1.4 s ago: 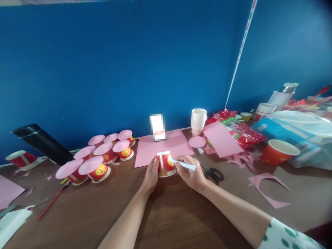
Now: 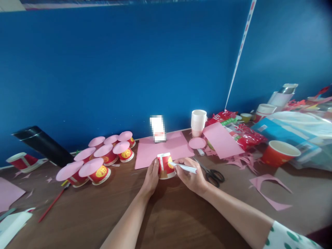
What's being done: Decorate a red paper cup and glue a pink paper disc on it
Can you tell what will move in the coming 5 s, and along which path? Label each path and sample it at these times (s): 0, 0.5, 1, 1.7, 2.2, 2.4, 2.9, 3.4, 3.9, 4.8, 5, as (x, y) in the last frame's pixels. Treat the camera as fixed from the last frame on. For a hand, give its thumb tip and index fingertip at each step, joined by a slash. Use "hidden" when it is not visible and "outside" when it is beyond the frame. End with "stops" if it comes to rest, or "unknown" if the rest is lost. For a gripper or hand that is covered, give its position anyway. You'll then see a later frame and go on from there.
red paper cup with yellow emblems: (166, 165) (166, 165) (165, 165) (160, 158) (163, 157) (163, 157) (166, 158) (168, 159) (167, 160) (164, 159) (164, 159)
left hand: (158, 159)/(164, 159) (158, 159)/(164, 159) (158, 159)/(164, 157) (152, 158)/(159, 153) (158, 159)/(163, 155) (159, 159)/(163, 155) unknown
right hand: (178, 166)/(175, 165) (177, 167)/(174, 167) (179, 164)/(178, 164) (177, 168)/(172, 159) (179, 165)/(175, 155) (179, 165)/(174, 156) (185, 162)/(180, 155) (180, 164)/(178, 161) (179, 164)/(175, 159) (180, 166)/(176, 162) (180, 166)/(176, 163)

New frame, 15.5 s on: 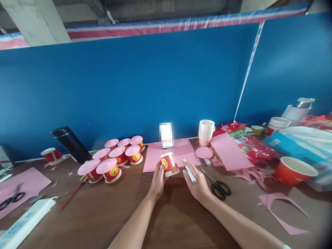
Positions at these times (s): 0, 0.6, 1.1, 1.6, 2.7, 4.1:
left hand: (162, 164)/(166, 160) (162, 163)/(164, 158) (161, 164)/(166, 160) (174, 170)/(168, 159) (171, 169)/(169, 160) (165, 166)/(167, 159)
right hand: (185, 171)/(182, 162) (184, 170)/(181, 161) (185, 169)/(182, 163) (186, 171)/(181, 165) (183, 178)/(176, 170) (183, 174)/(177, 165)

